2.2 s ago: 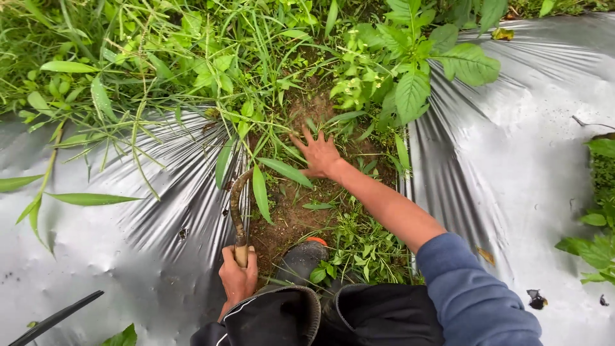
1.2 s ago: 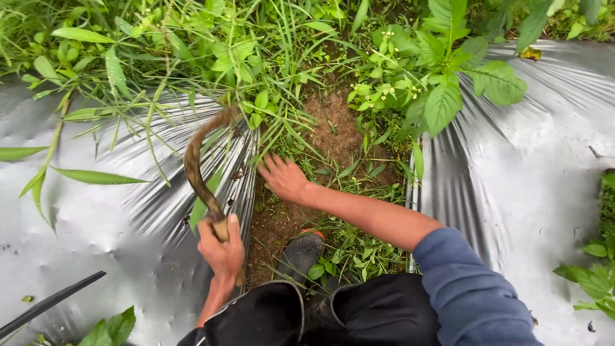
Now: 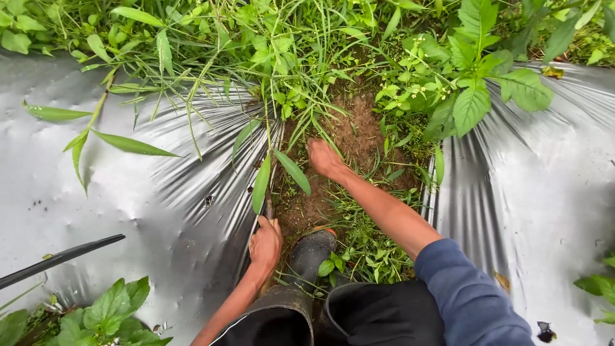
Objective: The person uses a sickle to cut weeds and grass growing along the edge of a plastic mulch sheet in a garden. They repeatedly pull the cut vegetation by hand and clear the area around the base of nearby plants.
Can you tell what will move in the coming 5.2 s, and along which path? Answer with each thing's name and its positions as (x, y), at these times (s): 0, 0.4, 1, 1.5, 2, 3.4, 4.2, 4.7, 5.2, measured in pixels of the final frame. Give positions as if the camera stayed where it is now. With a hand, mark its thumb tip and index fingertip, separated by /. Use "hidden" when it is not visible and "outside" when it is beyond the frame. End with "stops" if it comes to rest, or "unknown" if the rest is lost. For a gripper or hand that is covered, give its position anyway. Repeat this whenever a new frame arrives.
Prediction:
sickle with wooden handle: (268, 197) (274, 184) (263, 208) (274, 194) (270, 187) (273, 194) (266, 183) (272, 186) (275, 189)
bunch of cut grass and weeds: (370, 207) (370, 207) (365, 209) (380, 202) (380, 202) (380, 202) (380, 202) (380, 202) (391, 201)
left hand: (280, 222)/(268, 224) (260, 214)/(281, 202) (271, 233)/(263, 239) (276, 211)/(270, 211) (271, 203)/(270, 212) (279, 210)/(268, 215) (271, 206)/(266, 216) (280, 203)/(269, 208) (280, 203)/(271, 208)
right hand: (311, 152)/(311, 157) (313, 155)/(312, 161) (360, 187)/(359, 194) (319, 193)/(324, 180) (335, 202)/(341, 190) (338, 196)/(347, 185) (309, 159)/(310, 158) (313, 153)/(312, 160) (340, 187)/(343, 183)

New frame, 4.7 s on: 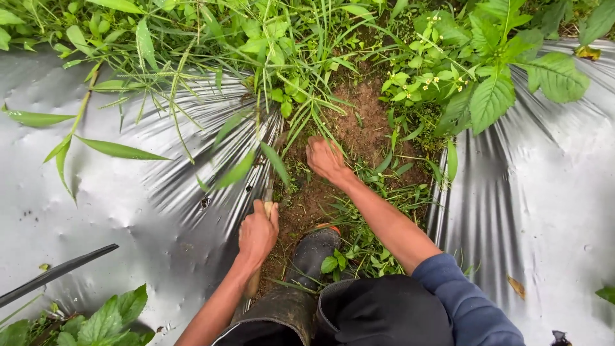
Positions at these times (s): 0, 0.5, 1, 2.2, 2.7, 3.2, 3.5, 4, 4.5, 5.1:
sickle with wooden handle: (269, 187) (272, 192) (269, 193) (257, 203) (245, 206) (243, 214) (243, 215) (255, 217) (247, 225) (250, 225)
bunch of cut grass and weeds: (384, 197) (396, 205) (386, 204) (374, 199) stops
left hand: (278, 206)/(267, 210) (277, 207)/(269, 212) (276, 207)/(269, 211) (263, 225)/(256, 235) (255, 229)/(246, 240) (254, 236)/(243, 248) (253, 236)/(244, 249) (264, 237)/(255, 244) (255, 245)/(245, 257) (258, 245)/(249, 257)
right hand: (313, 148)/(313, 155) (343, 184)/(346, 179) (343, 195)/(347, 194) (300, 142)/(307, 137) (306, 194)/(314, 191) (289, 181)/(292, 157) (310, 157)/(308, 161) (313, 180)/(311, 178) (326, 186)/(317, 171) (309, 176)/(307, 171)

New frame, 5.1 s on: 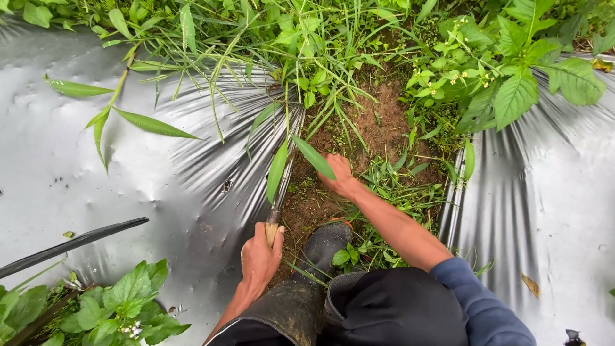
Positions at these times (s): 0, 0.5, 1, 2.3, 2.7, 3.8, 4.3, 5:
sickle with wooden handle: (274, 209) (292, 193) (329, 192) (310, 136) (297, 127) (317, 140) (319, 141) (307, 142)
bunch of cut grass and weeds: (394, 190) (409, 200) (405, 198) (388, 205) stops
left hand: (281, 229)/(270, 240) (298, 216)/(287, 219) (329, 219)/(320, 216) (322, 159)/(316, 161) (313, 152)/(300, 150) (328, 155)/(328, 167) (324, 152)/(323, 162) (313, 179)/(309, 171)
right hand: (329, 171)/(326, 166) (369, 201)/(378, 188) (396, 211)/(401, 202) (392, 188)/(406, 185) (330, 116)/(329, 109) (351, 99)/(350, 109) (351, 104)/(347, 112) (388, 200)/(389, 200)

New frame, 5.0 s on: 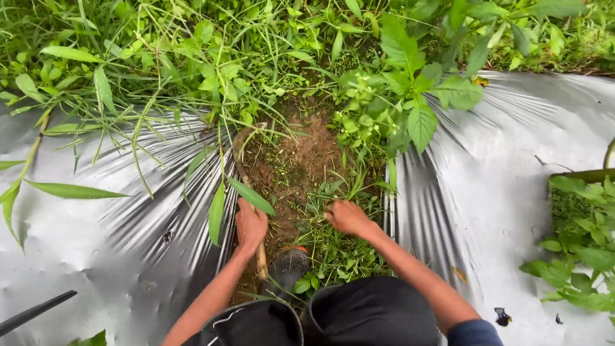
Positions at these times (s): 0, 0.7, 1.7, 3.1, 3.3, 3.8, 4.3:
sickle with wooden handle: (243, 176) (274, 163) (296, 139) (297, 133) (300, 138) (309, 157) (294, 133)
bunch of cut grass and weeds: (332, 219) (347, 225) stops
left hand: (256, 211)/(250, 204) (274, 179)/(268, 181) (296, 154)/(291, 161) (300, 154)/(292, 160) (297, 153)/(289, 159) (307, 167)/(298, 171) (299, 154)/(292, 160)
right hand: (327, 218)/(330, 217) (368, 234)/(370, 213) (461, 181)/(478, 171) (460, 182)/(481, 179) stops

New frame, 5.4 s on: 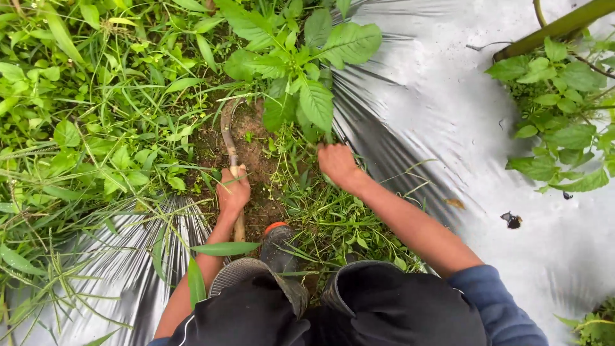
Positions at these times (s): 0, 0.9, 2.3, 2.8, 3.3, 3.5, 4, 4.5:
sickle with wooden handle: (233, 157) (238, 154) (268, 161) (280, 176) (249, 164) (270, 182) (240, 162) (239, 167)
tall broad-leaved plant: (302, 69) (302, 69) (302, 69) (302, 69) (302, 69) (302, 69) (302, 69) (366, 26)
small weed with white flowers: (322, 159) (323, 224) (309, 211) (309, 211) (309, 211) (309, 211) (309, 211) hidden
left hand: (242, 169)/(238, 176) (256, 173)/(249, 181) (272, 180)/(266, 187) (274, 196)/(265, 199) (262, 184)/(256, 192) (265, 204)/(256, 207) (257, 181)/(252, 187) (250, 184)/(248, 184)
right hand: (324, 159)/(328, 166) (344, 258)/(353, 253) (408, 110)/(425, 100) (409, 111)/(423, 102) (410, 114)/(422, 105) (410, 114)/(422, 106) (362, 137)/(368, 127) (323, 68)/(331, 67)

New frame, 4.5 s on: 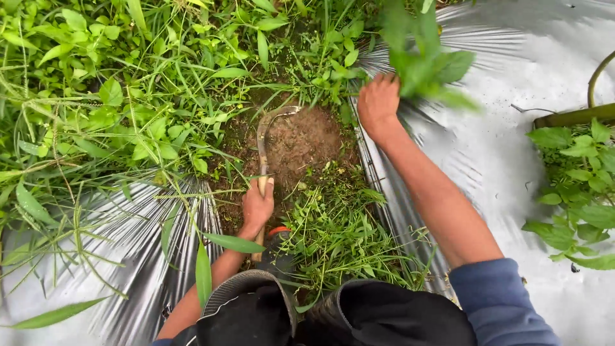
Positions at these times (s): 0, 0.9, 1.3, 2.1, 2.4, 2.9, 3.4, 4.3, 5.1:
sickle with wooden handle: (263, 165) (286, 130) (295, 134) (293, 144) (296, 144) (273, 129) (285, 132) (294, 159) (294, 141)
tall broad-leaved plant: (421, 65) (413, 115) (426, 108) (431, 109) stops
left hand: (269, 184)/(267, 183) (298, 142)/(291, 148) (308, 147)/(303, 154) (298, 160)/(297, 165) (298, 159)/(296, 164) (286, 150)/(280, 157) (287, 153)/(279, 159) (295, 180)/(291, 185) (295, 163)/(292, 167)
right hand: (366, 92)/(374, 92) (372, 119)/(383, 112) (380, 116)/(391, 102) (380, 116)/(392, 105) (380, 116)/(391, 104) stops

